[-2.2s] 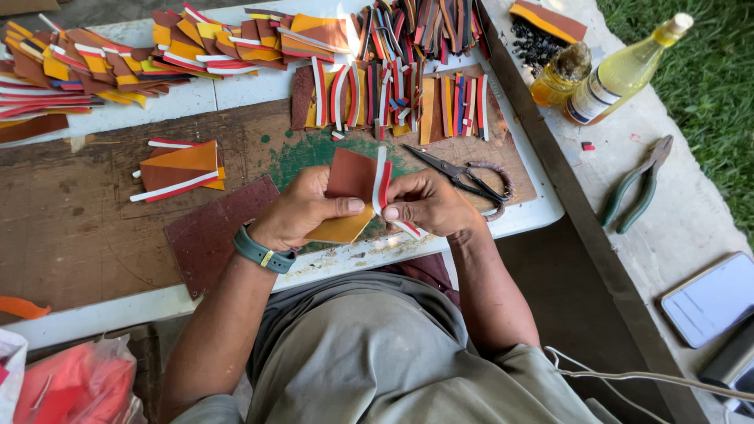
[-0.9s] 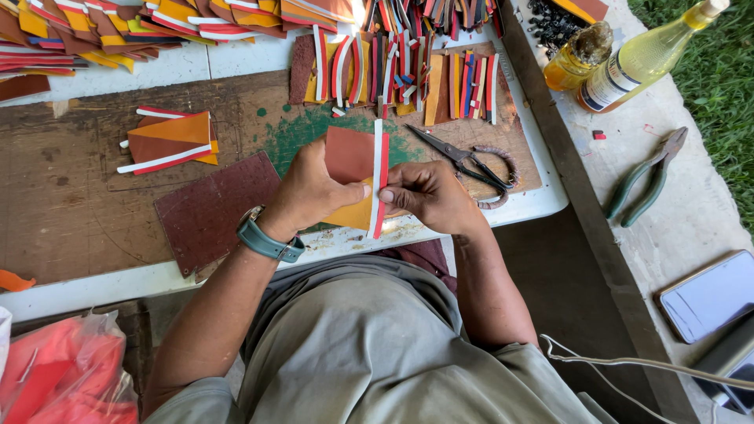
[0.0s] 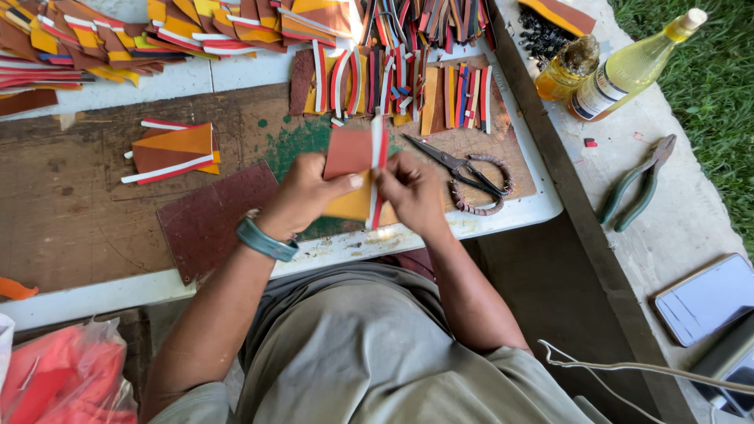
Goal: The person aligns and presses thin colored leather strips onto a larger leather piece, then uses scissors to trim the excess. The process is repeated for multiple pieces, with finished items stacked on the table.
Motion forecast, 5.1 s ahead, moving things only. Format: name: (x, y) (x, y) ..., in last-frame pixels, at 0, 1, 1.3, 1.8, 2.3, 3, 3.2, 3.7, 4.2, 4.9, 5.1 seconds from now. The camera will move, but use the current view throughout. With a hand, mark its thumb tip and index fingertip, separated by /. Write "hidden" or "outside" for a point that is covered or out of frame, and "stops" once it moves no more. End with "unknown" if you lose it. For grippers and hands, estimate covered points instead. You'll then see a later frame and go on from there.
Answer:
brown and yellow leather piece with red-white strip: (353, 172) (359, 160) (361, 160) (354, 157) (367, 162) (356, 160) (348, 159) (346, 186) (350, 196) (305, 136) (296, 134)
left hand: (363, 184)/(367, 173) (366, 196)/(366, 168) (368, 195)/(361, 167) (365, 210)/(360, 154) (371, 220)/(383, 167) (368, 212)/(366, 158) (357, 202)/(352, 171) (350, 215)/(353, 202) (358, 210)/(360, 196) (314, 145)/(308, 135) (302, 149)/(290, 131)
right hand: (375, 172)/(380, 182) (390, 195)/(375, 202) (384, 196)/(380, 207) (388, 201)/(392, 213) (397, 213)/(382, 218) (382, 214)/(375, 215) (372, 209)/(382, 211) (376, 203)/(380, 210) (374, 184)/(375, 194) outside (449, 370)/(441, 348)

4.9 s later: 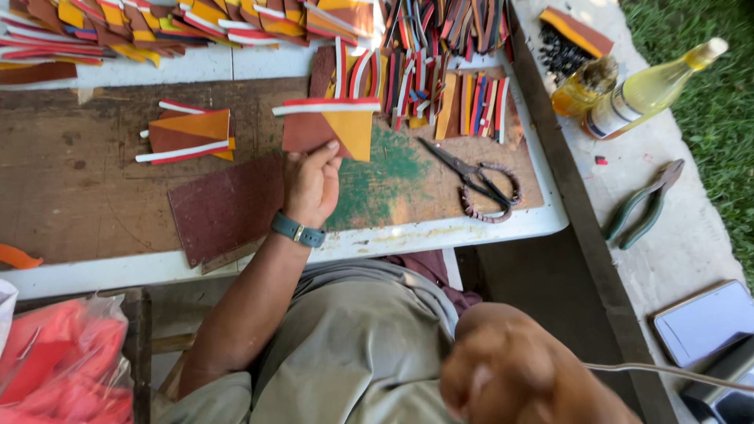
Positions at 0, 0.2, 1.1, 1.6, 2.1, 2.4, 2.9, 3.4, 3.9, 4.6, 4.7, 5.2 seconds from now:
brown and yellow leather piece with red-white strip: (328, 130) (317, 126) (348, 167) (355, 171) (349, 197) (353, 195) (354, 192) (339, 180) (186, 145) (207, 126) stops
brown leather piece with yellow wedge and red-white strip: (326, 72) (326, 72) (326, 72) (326, 72) (326, 72) (326, 72) (326, 72) (326, 72) (326, 72) (326, 72) (347, 58) (353, 69)
black scissors with wrapped handles: (474, 178) (474, 178) (469, 188) (452, 188) (410, 213) (410, 212) (413, 211) (453, 183) (454, 190) (484, 189) stops
left hand: (335, 139)/(330, 128) (322, 141)/(313, 122) (360, 155)/(350, 142) (375, 133)/(375, 130) (388, 146)/(384, 140) (390, 146)/(387, 143) (394, 146)/(391, 141) (373, 127)/(370, 128) (219, 111)/(214, 108) (351, 91)/(332, 74) (366, 97)/(343, 81) (327, 71)/(322, 71)
right hand: outside (485, 378)/(479, 356) (489, 220)/(495, 191) (413, 215)/(427, 211) (392, 217)/(386, 201) (388, 206)/(389, 202) (384, 195)/(387, 211) (437, 184)/(450, 188) (468, 203)/(478, 184) (408, 159)/(415, 129) (380, 144)/(378, 100) (374, 121)/(363, 95)

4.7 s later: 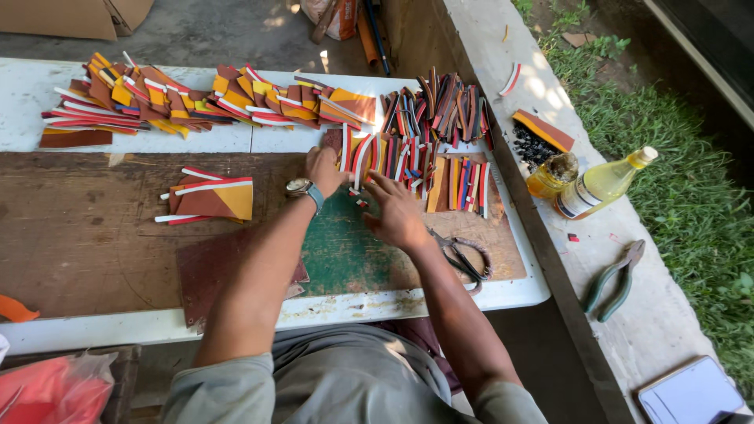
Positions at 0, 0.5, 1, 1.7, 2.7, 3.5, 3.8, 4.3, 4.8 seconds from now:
brown leather piece with yellow wedge and red-white strip: (337, 146) (343, 154) (332, 230) (349, 248) (346, 243) (343, 242) (343, 242) (349, 249) (367, 246)
left hand: (354, 174)/(334, 161) (320, 154)/(315, 153) (309, 198)/(311, 193) (352, 230)/(354, 212) (348, 225)/(351, 209) (343, 223)/(351, 210) (345, 224)/(353, 210) (352, 231)/(357, 214) (371, 233)/(366, 215)
right hand: (365, 215)/(363, 179) (360, 195)/(351, 174) (367, 193)/(369, 180) (363, 241)/(368, 233) (365, 242)/(362, 218) (432, 210)/(361, 212) (431, 213)/(365, 213) (376, 243)/(363, 225) (380, 232)/(389, 228)

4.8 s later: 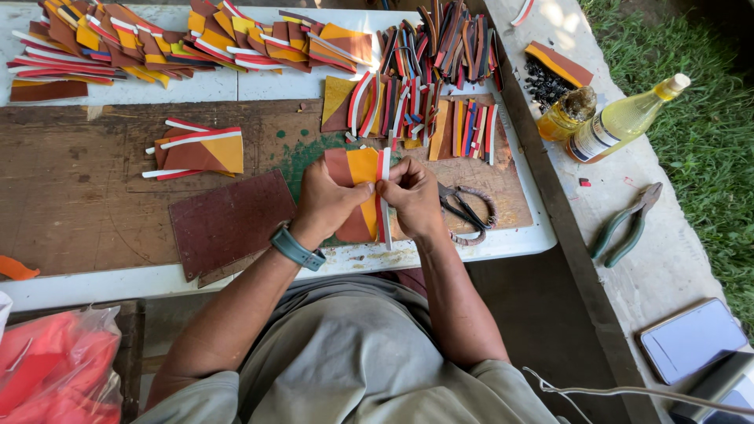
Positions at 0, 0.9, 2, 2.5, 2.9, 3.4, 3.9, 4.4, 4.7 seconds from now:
brown leather piece with yellow wedge and red-white strip: (357, 196) (362, 208) (356, 225) (354, 224) (355, 223) (344, 201) (355, 179) (361, 193) (370, 198)
left hand: (369, 185)/(363, 165) (370, 189)/(377, 174) (359, 192)/(363, 175) (359, 187)/(355, 165) (363, 187)/(354, 166) (346, 165)/(340, 139) (361, 195)/(360, 178) (368, 209)/(374, 178) (371, 217)/(383, 188)
right hand: (380, 184)/(389, 180) (394, 191)/(400, 179) (376, 193)/(377, 187) (375, 191)/(375, 185) (375, 191)/(378, 185) (364, 215)/(363, 196) (384, 195)/(376, 194) (392, 207)/(385, 213) (392, 213)/(382, 212)

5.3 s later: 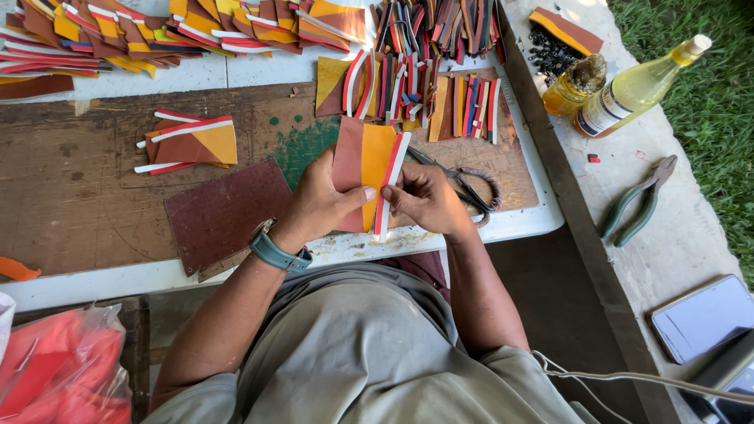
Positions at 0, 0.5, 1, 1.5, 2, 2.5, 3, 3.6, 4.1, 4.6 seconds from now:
brown leather piece with yellow wedge and red-white strip: (366, 174) (358, 167) (357, 168) (360, 164) (353, 152) (356, 151) (348, 144) (362, 185) (340, 170) (345, 171)
left hand: (372, 190)/(361, 149) (364, 190)/(353, 142) (365, 201)/(351, 138) (365, 195)/(350, 145) (364, 205)/(354, 139) (364, 206)/(347, 134) (364, 191)/(343, 143) (370, 197)/(371, 165) (348, 185)/(331, 139) (348, 201)/(338, 154)
right hand: (386, 190)/(393, 197) (378, 198)/(381, 204) (382, 196)/(385, 205) (375, 196)/(381, 204) (382, 205)/(384, 212) (378, 207)/(384, 214) (373, 203)/(381, 204) (386, 193)/(394, 202) (368, 187)/(365, 182) (359, 145)/(359, 143)

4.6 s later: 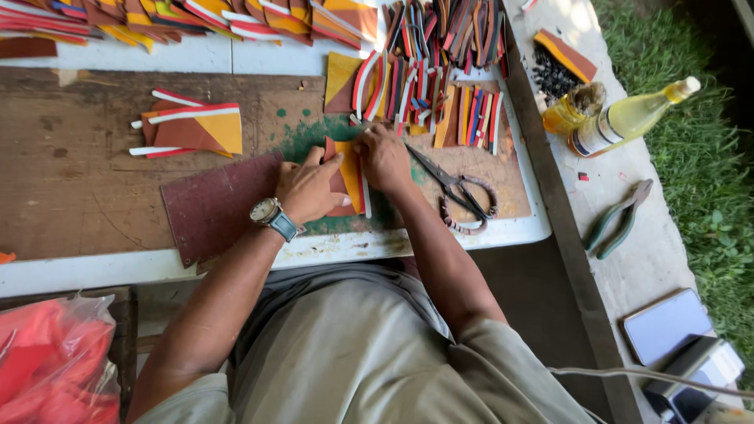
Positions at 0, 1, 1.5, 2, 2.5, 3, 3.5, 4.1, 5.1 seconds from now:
right hand: (363, 153)/(362, 151) (369, 207)/(367, 205) (363, 169)/(363, 167) (362, 151)/(363, 150) (367, 183)/(367, 185) (371, 203)/(369, 203) (392, 240)/(387, 235) (358, 233)/(363, 197) (372, 201)/(366, 201)

